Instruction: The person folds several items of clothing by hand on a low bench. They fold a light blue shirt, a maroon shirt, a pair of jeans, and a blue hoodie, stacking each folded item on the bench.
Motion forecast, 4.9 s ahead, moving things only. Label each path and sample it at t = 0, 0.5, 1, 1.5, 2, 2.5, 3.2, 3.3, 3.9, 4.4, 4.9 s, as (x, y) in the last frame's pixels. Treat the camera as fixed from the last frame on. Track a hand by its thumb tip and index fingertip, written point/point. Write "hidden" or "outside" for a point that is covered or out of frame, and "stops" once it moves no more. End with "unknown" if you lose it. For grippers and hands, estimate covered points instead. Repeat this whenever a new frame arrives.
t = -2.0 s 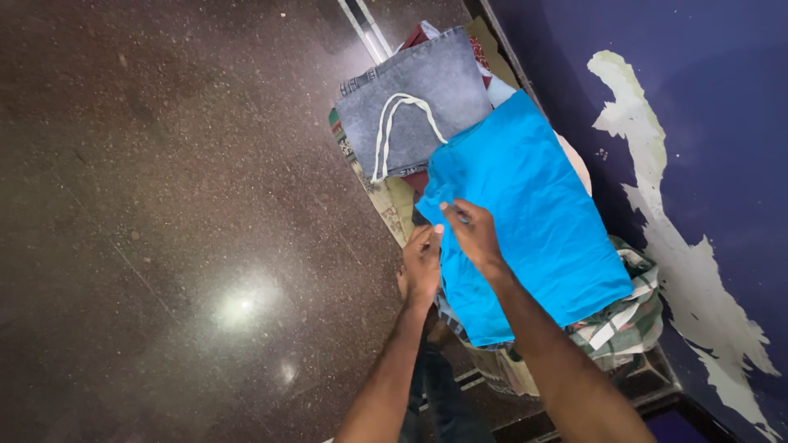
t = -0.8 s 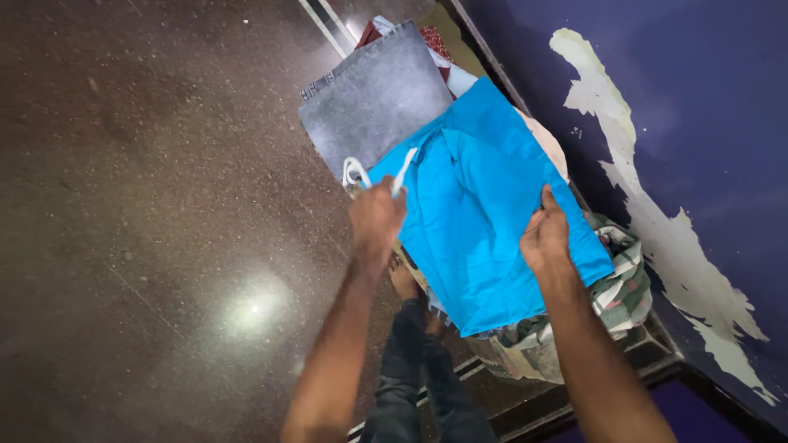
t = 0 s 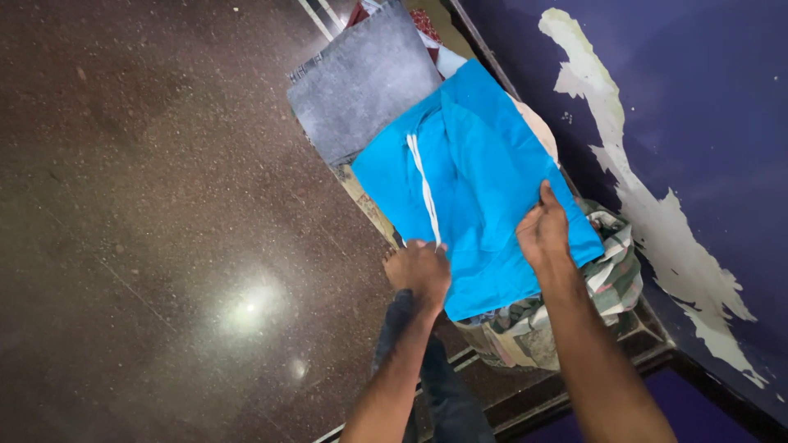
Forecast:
bright blue drawstring garment: (478, 197) (475, 194) (479, 195) (471, 196) (467, 190) (467, 191) (461, 187) (462, 183) (451, 184) (449, 169) (472, 182)
left hand: (444, 247)/(440, 250) (449, 205)/(452, 198) (453, 206)/(431, 184) (378, 176)/(372, 169) (357, 170)/(349, 167) (376, 192)/(370, 164) (341, 177)/(336, 177) (364, 184)/(357, 184) (360, 182)/(351, 171) (353, 169)/(345, 160) (392, 129)/(378, 118)
right hand: (546, 183)/(530, 173) (547, 183)/(541, 186) (501, 190)/(494, 191) (444, 207)/(430, 208) (432, 234)/(432, 216) (436, 240)/(432, 223) (439, 240)/(435, 225) (440, 241)/(435, 225) (420, 283)/(436, 250) (442, 292)/(447, 248) (507, 287)/(507, 273)

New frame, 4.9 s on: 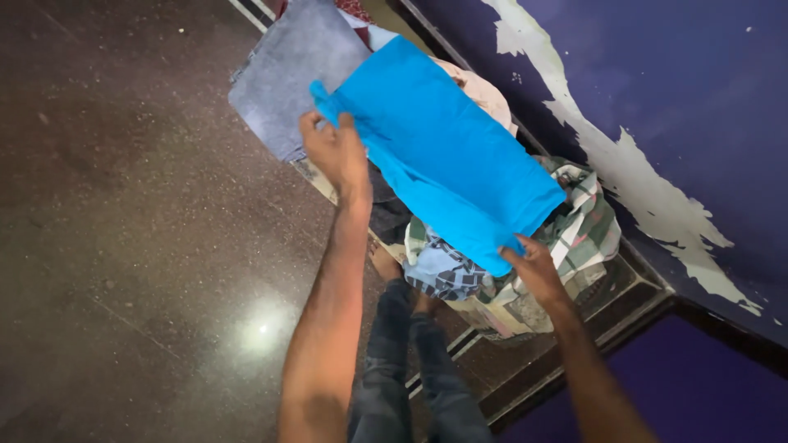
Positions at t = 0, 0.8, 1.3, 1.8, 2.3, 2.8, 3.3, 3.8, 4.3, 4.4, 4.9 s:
bright blue drawstring garment: (441, 154) (457, 157) (468, 182) (478, 214) (482, 214) (456, 185) (453, 179) (453, 175) (447, 176) (445, 176) (448, 190)
left hand: (350, 116)/(335, 108) (399, 141)/(390, 151) (405, 147)/(383, 136) (397, 197)/(369, 197) (504, 311)/(507, 258) (486, 259)/(479, 247) (431, 225)/(423, 210) (417, 210)/(418, 201) (419, 206)/(419, 204) (416, 206)/(417, 204) (406, 204)/(410, 199)
right hand: (498, 251)/(497, 238) (513, 238)/(524, 243) (555, 263)/(556, 240) (551, 301)/(587, 281) (562, 303)/(567, 283) (483, 223)/(491, 189) (451, 235)/(452, 205) (463, 216)/(467, 187) (482, 168)/(498, 141) (489, 160)/(503, 147) (506, 187)/(521, 181)

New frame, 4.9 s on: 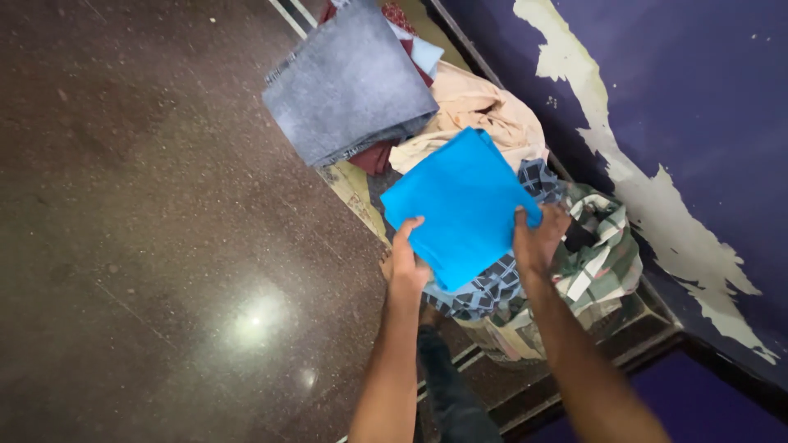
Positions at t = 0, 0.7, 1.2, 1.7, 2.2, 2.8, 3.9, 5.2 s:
bright blue drawstring garment: (461, 207) (310, 111) outside outside outside outside outside (176, 123)
blue plaid shirt: (490, 285) (490, 285) (490, 285) (490, 285) (490, 285) (490, 285) (490, 285) (467, 230)
left hand: (416, 218)/(421, 212) (366, 209)/(366, 173) (337, 144)/(313, 147) (300, 66)/(282, 58) (275, 39)/(277, 16) (264, 28)/(271, 28) (338, 109)/(307, 67) (356, 138)/(345, 108)
right hand: (520, 211)/(535, 207) (435, 161)/(433, 141) (390, 51)/(408, 18) (382, 51)/(390, 11) (386, 52)/(388, 15) outside (349, 64)/(346, 19) (446, 166)/(455, 135)

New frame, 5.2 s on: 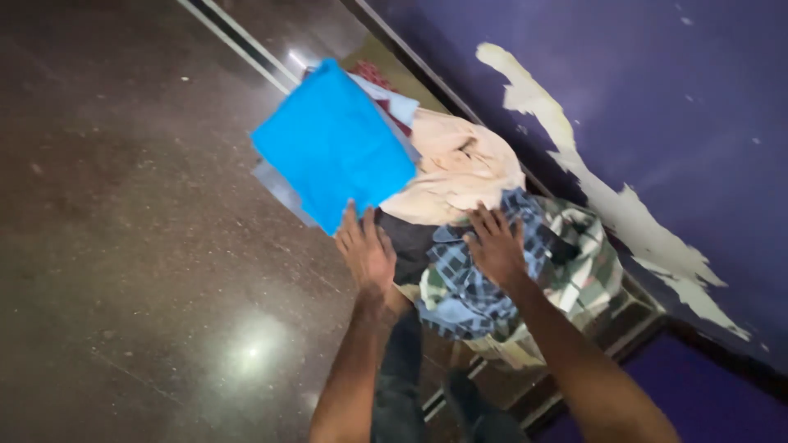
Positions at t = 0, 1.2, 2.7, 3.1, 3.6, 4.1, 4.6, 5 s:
blue plaid shirt: (478, 273) (591, 431) outside outside outside outside outside outside
left hand: (381, 231)/(369, 206) outside outside outside outside outside outside outside
right hand: (465, 240)/(468, 210) (558, 398)/(535, 384) (414, 439)/(381, 408) (488, 398)/(462, 350) outside/(534, 385) outside outside (412, 434)/(385, 394)

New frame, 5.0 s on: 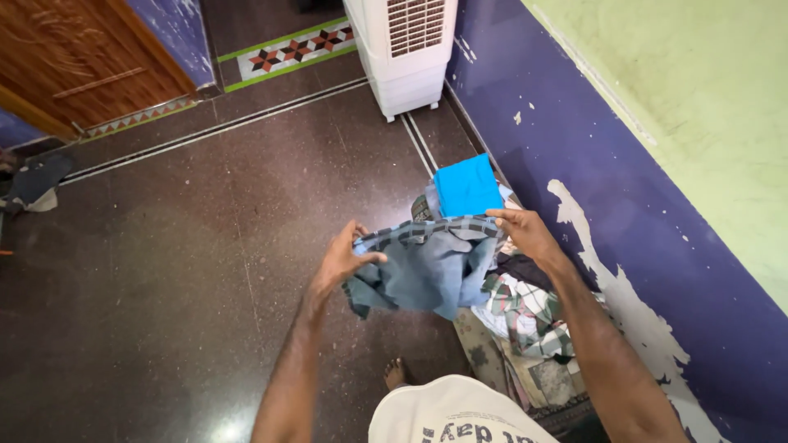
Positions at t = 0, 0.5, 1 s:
blue plaid shirt: (425, 265) (418, 260) (435, 242)
left hand: (381, 254)/(365, 236) (360, 239)/(356, 231) (401, 238)/(401, 225)
right hand: (493, 224)/(487, 213) (492, 233)/(503, 221) (466, 216)/(467, 214)

